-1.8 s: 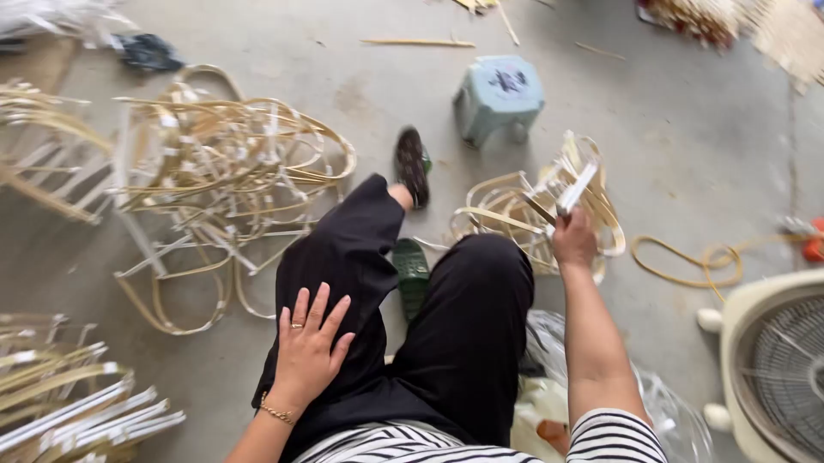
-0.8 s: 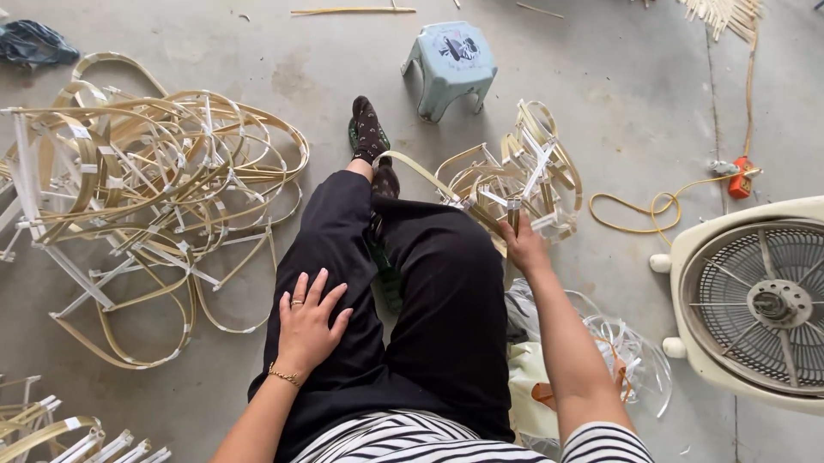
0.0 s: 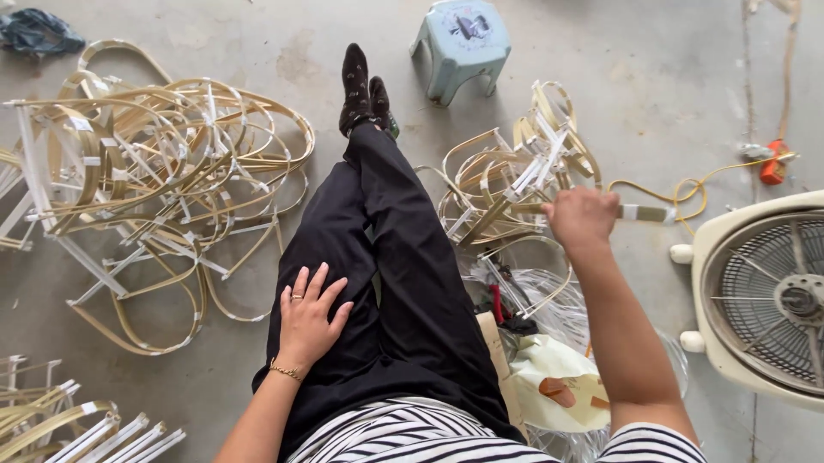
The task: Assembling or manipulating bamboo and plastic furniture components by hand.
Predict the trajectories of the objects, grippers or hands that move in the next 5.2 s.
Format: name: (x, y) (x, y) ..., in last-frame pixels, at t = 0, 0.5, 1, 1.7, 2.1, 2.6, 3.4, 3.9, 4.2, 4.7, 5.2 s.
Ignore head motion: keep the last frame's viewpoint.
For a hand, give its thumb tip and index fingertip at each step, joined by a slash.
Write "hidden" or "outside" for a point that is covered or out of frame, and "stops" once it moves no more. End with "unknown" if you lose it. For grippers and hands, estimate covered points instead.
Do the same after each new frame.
U-shaped bamboo frame with white crossbar: (586, 212) (444, 250) (396, 181) (396, 203) (483, 178) (438, 192) (219, 213) hidden hidden hidden hidden
U-shaped bamboo frame with white crossbar: hidden (460, 188) (460, 188) (460, 188) (460, 188) (460, 188) (461, 212) (449, 223) (406, 238) (432, 183) (450, 189)
left hand: (349, 306)/(343, 280) (355, 226)/(357, 208) (344, 233)/(346, 227) (354, 260)/(363, 249) (375, 246)/(366, 203) (364, 244)/(355, 210) (301, 256)/(294, 241) (393, 224)/(382, 205) (361, 234)/(372, 230) (366, 237)/(361, 210) (378, 250)/(373, 221)
right hand: (542, 212)/(561, 213) (464, 320)/(470, 301) (455, 229)/(442, 215) (450, 262)/(435, 222) (462, 230)/(462, 199) (444, 256)/(439, 226) (476, 225)/(491, 223) (503, 237)/(498, 202) (458, 275)/(450, 209) (481, 223)/(475, 200) (477, 224)/(469, 202)

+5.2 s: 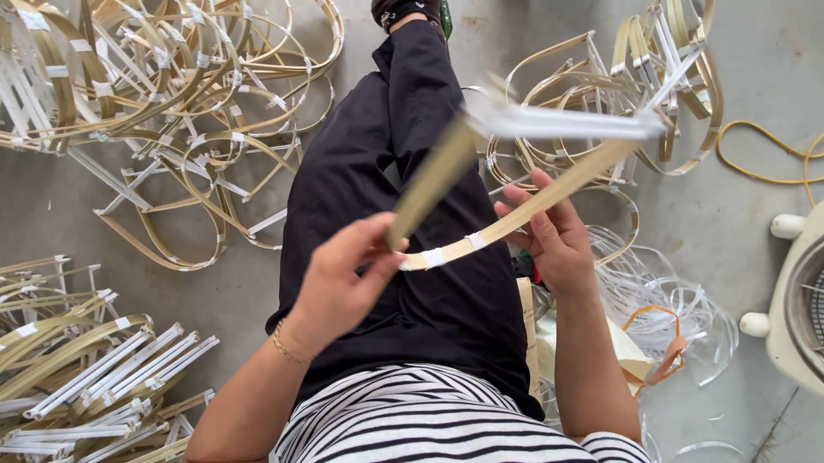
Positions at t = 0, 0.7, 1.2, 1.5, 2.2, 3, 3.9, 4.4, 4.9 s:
U-shaped bamboo frame with white crossbar: (515, 180) (187, 112) hidden hidden hidden hidden hidden hidden hidden
U-shaped bamboo frame with white crossbar: hidden (496, 148) (430, 222) (449, 195) (485, 201) (192, 85) (209, 72) hidden hidden
U-shaped bamboo frame with white crossbar: hidden (673, 106) (673, 106) (673, 106) (673, 106) (673, 106) (671, 121) (407, 203) (438, 192)
left hand: (402, 258)/(401, 220) (348, 224)/(352, 209) (363, 204)/(375, 190) (363, 199)/(367, 184) (401, 284)/(397, 214) (207, 186)/(128, 157) (352, 203)/(323, 163) (374, 177)/(384, 154) (370, 192)/(377, 165)
right hand: (539, 212)/(536, 176) (507, 188)/(520, 167) (526, 228)/(500, 228) (526, 225)/(522, 180) (534, 200)/(548, 153) (561, 178)/(566, 158) (621, 199)/(619, 191) (486, 296)/(479, 274) (508, 265)/(498, 232)

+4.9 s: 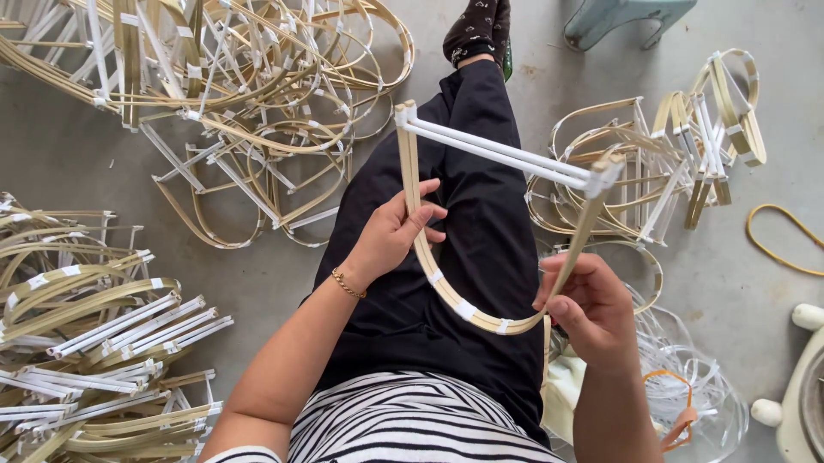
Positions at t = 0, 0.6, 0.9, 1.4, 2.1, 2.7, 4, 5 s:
U-shaped bamboo frame with white crossbar: (496, 219) (561, 239) (566, 252) (305, 122) (283, 78) (283, 78) hidden hidden
U-shaped bamboo frame with white crossbar: hidden hidden hidden hidden (591, 200) (494, 203) (454, 246) (280, 96)
left hand: (427, 208)/(436, 184) (474, 269)/(467, 210) (475, 287)/(480, 228) (283, 143)/(264, 118) (416, 185)/(428, 189) (411, 216)/(412, 181) (406, 197)/(416, 166) (271, 143)/(280, 144)
right hand: (554, 299)/(548, 266) (573, 250)/(556, 230) (570, 249)/(569, 213) (564, 241)/(561, 226) (563, 264)/(567, 262) (566, 253)/(579, 210) (506, 314)/(531, 273) (552, 232)/(552, 213)

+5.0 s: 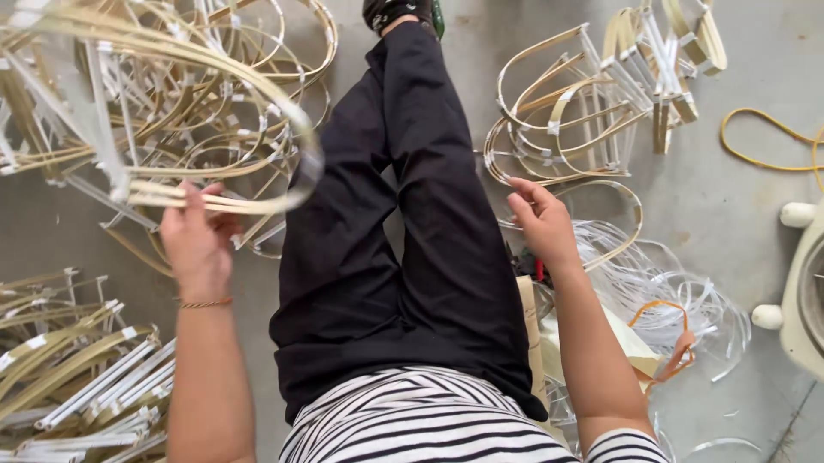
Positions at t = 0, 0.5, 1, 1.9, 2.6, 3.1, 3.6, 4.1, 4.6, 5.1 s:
U-shaped bamboo frame with white crossbar: (193, 129) (176, 174) stops
U-shaped bamboo frame with white crossbar: hidden (578, 119) (497, 196) (572, 224) (510, 170) (641, 170) (689, 182) (631, 208) (640, 203) (732, 117)
dark gray cloth with red trim: hidden hidden hidden (594, 282) (571, 288) (561, 290) (598, 294) (566, 195) (517, 227) (578, 263)
left hand: (186, 189)/(199, 185) (295, 208)/(309, 200) (413, 238)/(396, 193) (470, 264)/(483, 256) (461, 244)/(477, 236) (503, 239)/(503, 229) (537, 246)/(540, 239) (508, 252)/(519, 242) (508, 250)/(511, 241) (511, 172)/(523, 131)
right hand: (508, 201)/(505, 181) (545, 152)/(541, 148) (438, 308)/(444, 299) (519, 234)/(510, 214) (566, 244)/(563, 236) (532, 297)/(547, 277) (613, 295)/(618, 286) (569, 187)/(573, 197) (522, 211)/(549, 195) (591, 259)/(557, 246)

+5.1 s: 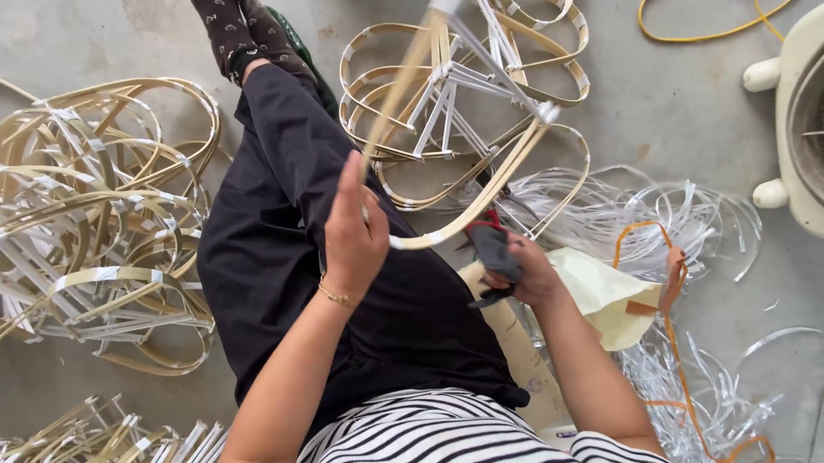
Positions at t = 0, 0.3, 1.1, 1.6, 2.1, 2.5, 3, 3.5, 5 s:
U-shaped bamboo frame with white crossbar: (451, 141) (524, 228) (491, 229) (387, 249) (250, 357) (137, 289) outside outside hidden
U-shaped bamboo frame with white crossbar: hidden hidden hidden (455, 39) (455, 39) (455, 39) (444, 38) (441, 95) (352, 199)
dark gray cloth with red trim: (493, 255) (448, 236) (444, 240) (477, 236) (503, 232) stops
left hand: (373, 201)/(359, 160) (416, 259)/(420, 219) (432, 275)/(443, 272) (354, 274)/(338, 243) (264, 264)/(252, 237) (121, 273)/(135, 254) (279, 270)/(227, 252) (275, 274)/(228, 255) (346, 280)/(348, 246)
right hand: (506, 245)/(475, 239) (456, 224)/(446, 226) (438, 242)/(467, 188) (491, 229)/(474, 199) (412, 261)/(399, 239) (420, 226)/(409, 199) (454, 79)/(466, 49) (461, 155)/(469, 148) (359, 361)/(353, 342)

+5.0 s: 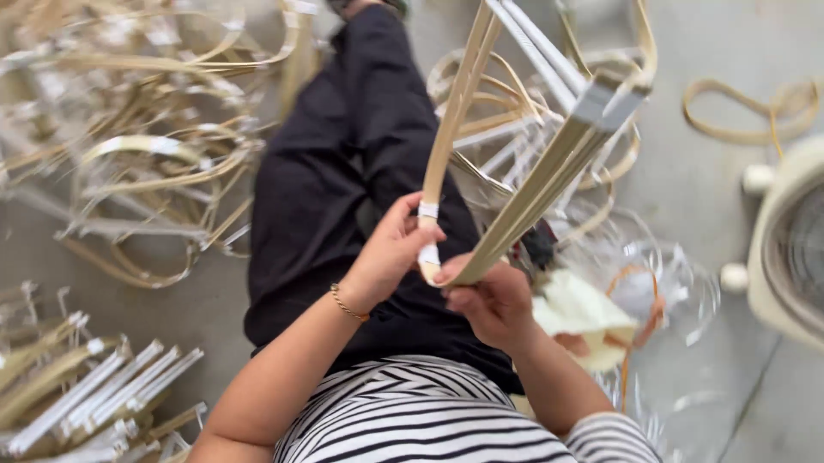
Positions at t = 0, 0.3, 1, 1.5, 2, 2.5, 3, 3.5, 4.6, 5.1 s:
U-shaped bamboo frame with white crossbar: (515, 141) (494, 163) (539, 198) (531, 197) (519, 206) (536, 215) (590, 179) (551, 219) (549, 206) (543, 203)
dark gray cloth with red trim: (538, 242) (538, 242) (541, 256) (475, 235) (504, 240) (560, 168) (512, 246) (556, 182) (512, 208) (505, 250)
left hand: (432, 227)/(434, 200) (467, 236)/(468, 230) (475, 246)/(484, 233) (470, 245)/(481, 237) (462, 250)/(474, 240) (463, 250)/(475, 238) (478, 224)/(474, 194) (474, 255)/(490, 244) (480, 246)/(493, 233) (481, 249)/(492, 240)
right hand: (458, 294)/(450, 277) (575, 245)/(575, 243) (556, 255)/(548, 226) (477, 222)/(489, 202) (496, 199)/(517, 182) (570, 154)/(588, 133) (517, 222)/(506, 211) (556, 167)/(567, 161) (517, 188)/(538, 183) (491, 207)/(503, 197)

